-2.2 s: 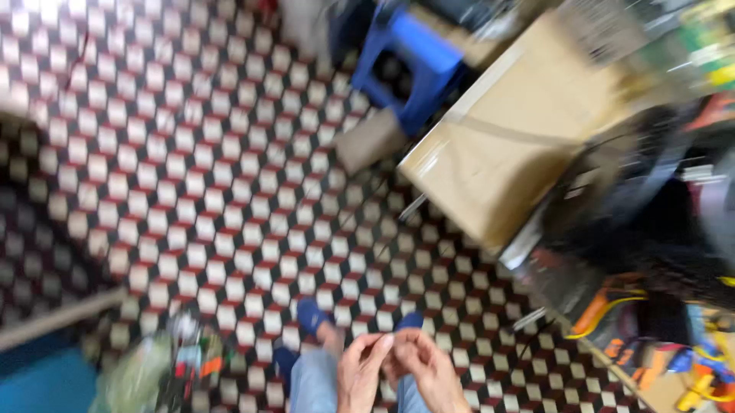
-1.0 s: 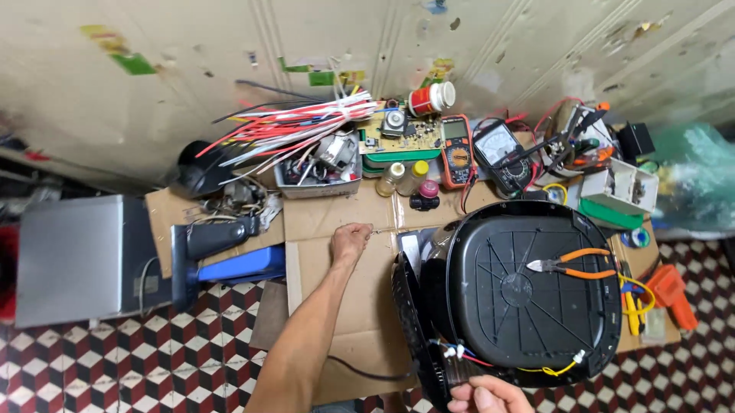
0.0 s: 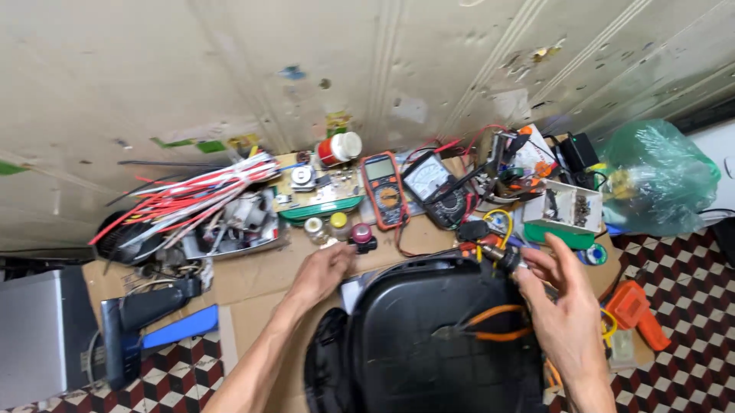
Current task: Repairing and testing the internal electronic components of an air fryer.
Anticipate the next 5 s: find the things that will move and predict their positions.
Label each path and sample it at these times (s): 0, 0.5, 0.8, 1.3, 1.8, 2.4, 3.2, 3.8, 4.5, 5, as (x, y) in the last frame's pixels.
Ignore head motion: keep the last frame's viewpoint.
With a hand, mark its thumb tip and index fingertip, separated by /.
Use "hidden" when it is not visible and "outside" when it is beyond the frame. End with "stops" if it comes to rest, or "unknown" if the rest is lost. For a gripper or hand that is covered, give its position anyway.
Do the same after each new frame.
timer switch with black knob: (302, 178) (325, 174) (300, 167) (364, 222) (371, 367) (316, 406) (322, 399) (328, 396) (313, 371) (312, 317)
left hand: (346, 258)/(352, 250) (330, 190)/(307, 176) (317, 174)/(290, 155) (339, 228)/(337, 212) (333, 339)/(377, 312) (311, 366)/(340, 352) (324, 350)/(349, 348) (312, 360)/(347, 362) (300, 344)/(335, 342) (291, 306)/(318, 306)
right hand: (528, 273)/(554, 235) (492, 253)/(478, 247) (507, 250)/(489, 248) (471, 259)/(471, 220) (383, 387)/(379, 333) outside/(328, 382) outside/(324, 397) (322, 405)/(350, 400) (305, 391)/(327, 364) (302, 369)/(329, 324)

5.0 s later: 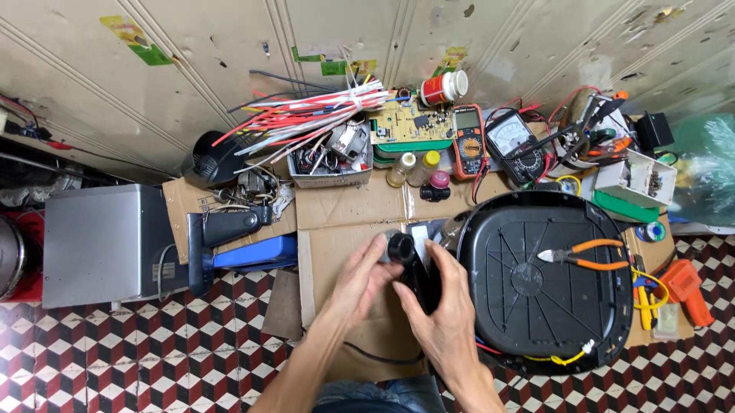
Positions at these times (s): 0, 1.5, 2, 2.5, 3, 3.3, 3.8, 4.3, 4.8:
timer switch with black knob: (399, 248) (366, 178) stops
black vented air fryer cover: (418, 281) (408, 302) (406, 302) (394, 307) (390, 292) (391, 293) (381, 266) (358, 271) (359, 264)
black power cord: (379, 358) (331, 371) (328, 380) (321, 376) hidden hidden hidden hidden hidden
colored wires with white connectors: (460, 343) (460, 343) (460, 343) (460, 343) (441, 336) (458, 347) (457, 346) (454, 345) (447, 341)
left hand: (376, 237)/(397, 242) (403, 352)/(397, 355) (398, 348)/(400, 338) (381, 346)/(386, 337) (402, 323)/(386, 313) (406, 337)/(395, 314) (422, 367)/(387, 329) (415, 380)/(379, 353) (414, 378)/(382, 352)
right hand: (400, 288)/(436, 244) (420, 363)/(425, 341) (407, 360)/(411, 339) (408, 336)/(401, 324) (395, 330)/(390, 321) (404, 332)/(397, 325) (413, 341)/(399, 328) (417, 357)/(403, 335) (413, 351)/(402, 336)

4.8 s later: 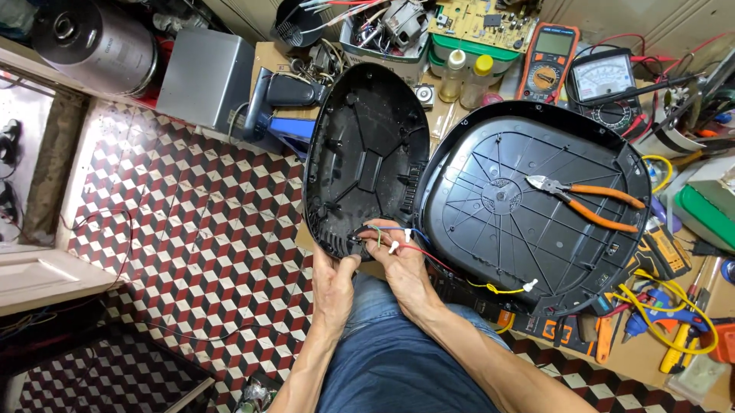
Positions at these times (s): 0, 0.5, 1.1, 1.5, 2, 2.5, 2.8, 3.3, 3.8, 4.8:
black vented air fryer cover: (367, 161) (368, 158) (372, 166) (385, 176) (386, 183) (379, 196) (383, 188) (387, 182) (389, 177) (381, 178)
colored wires with white connectors: (397, 241) (398, 241) (394, 236) (396, 237) (399, 234) (392, 226) stops
left hand: (354, 258)/(340, 227) (357, 254)/(343, 220) (359, 252)/(339, 204) (362, 247)/(340, 199) (359, 244)/(338, 200) (357, 230)/(346, 205) (358, 215)/(344, 197) (360, 219)/(341, 200) (363, 216)/(343, 200) (358, 218)/(335, 198)
right hand: (369, 243)/(367, 227) (370, 241)/(369, 225) (370, 239)/(370, 224) (370, 236)/(374, 221) (372, 232)/(373, 222) (393, 279)/(385, 264) (603, 356)/(576, 354) (627, 330)/(647, 324) (624, 334)/(630, 322) (652, 336)/(649, 324)

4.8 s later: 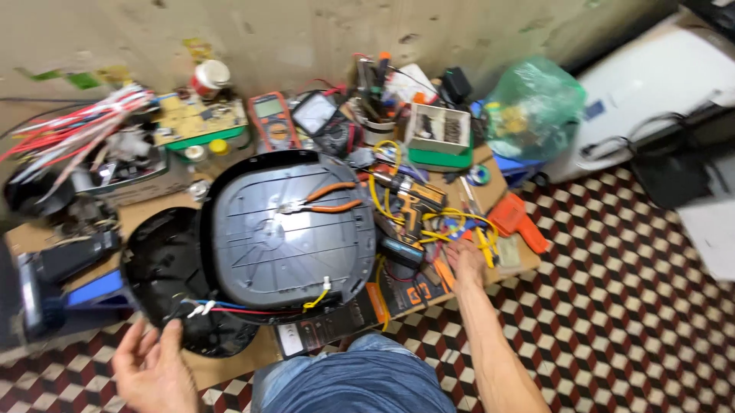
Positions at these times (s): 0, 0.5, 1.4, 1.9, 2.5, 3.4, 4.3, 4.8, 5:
black vented air fryer cover: (175, 281) (170, 288) (153, 293) (144, 294) (149, 299) (159, 301) (157, 297) (148, 307) (139, 304)
orange and black cordless drill: (411, 209) (411, 209) (425, 210) (491, 254) (336, 251) (417, 226) (329, 268) stops
left hand: (173, 331)/(136, 330) (178, 329)/(145, 328) (169, 354)/(130, 340) (166, 349)/(128, 339) (172, 347)/(133, 333) (178, 353)/(132, 342) (179, 348)/(140, 334) (171, 351)/(131, 338) (163, 355)/(116, 343)
right hand: (459, 244)/(455, 238) (425, 225)/(424, 217) (420, 211)/(429, 204) (497, 239)/(496, 230) (348, 219)/(340, 209) (415, 210)/(410, 214) (302, 298)/(301, 284) (174, 337)/(163, 317) (180, 322)/(175, 314)

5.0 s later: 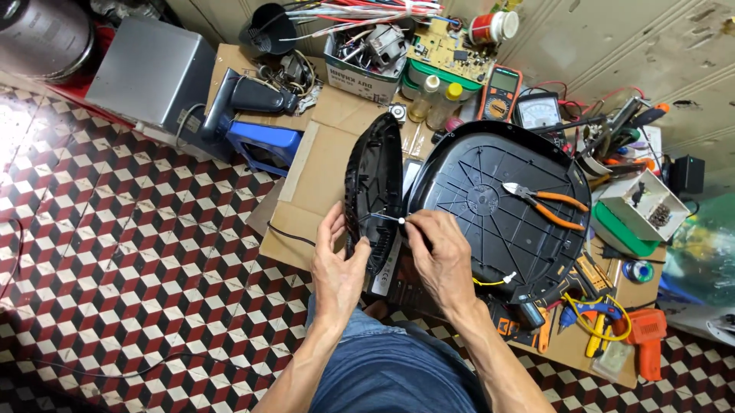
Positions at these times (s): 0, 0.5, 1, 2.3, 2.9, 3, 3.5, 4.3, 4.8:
black vented air fryer cover: (374, 189) (375, 183) (388, 178) (392, 172) (383, 173) (381, 172) (377, 176) (397, 185) (383, 203)
left hand: (365, 240)/(338, 204) (366, 243)/(337, 206) (371, 256)/(342, 213) (377, 252)/(346, 210) (372, 253)/(345, 212) (374, 250)/(345, 211) (379, 247)/(350, 207) (385, 236)/(392, 183) (394, 251)/(404, 243)
right hand: (407, 229)/(409, 220) (403, 230)/(406, 215) (404, 204)/(395, 206) (426, 208)/(420, 209) (541, 209)/(529, 204) (542, 215)/(541, 201) (415, 226)/(417, 215) (420, 202)/(413, 214) (421, 199)/(414, 212)

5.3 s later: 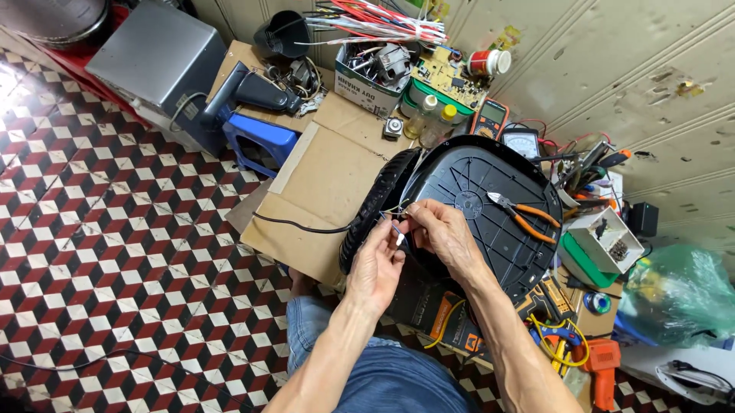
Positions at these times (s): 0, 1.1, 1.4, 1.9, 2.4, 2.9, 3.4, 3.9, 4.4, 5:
orange-handled cutting pliers: (523, 213) (514, 216) (550, 226) (425, 288) (406, 294) (392, 255) (392, 265) (398, 235) (390, 226) (389, 227)
colored wires with white connectors: (397, 223) (401, 229) (396, 226) (396, 224) (396, 223) (394, 216) (393, 216) (393, 212) stops
left hand: (385, 225)/(390, 219) (390, 216)/(393, 218) (385, 214)/(385, 216) (381, 217)/(382, 222) (381, 215)/(383, 219) (380, 209)/(388, 213) (381, 208)/(383, 213) (381, 210)/(382, 213) (379, 208)/(382, 211) (373, 207)/(385, 209)
right hand: (413, 206)/(405, 219) (510, 226)/(522, 212) (558, 215)/(571, 211) (419, 297)/(404, 300) (406, 304)/(382, 303) (402, 258)/(378, 258) (399, 267)/(379, 274) (390, 252)/(408, 238) (383, 238)/(403, 233) (384, 236)/(398, 237)

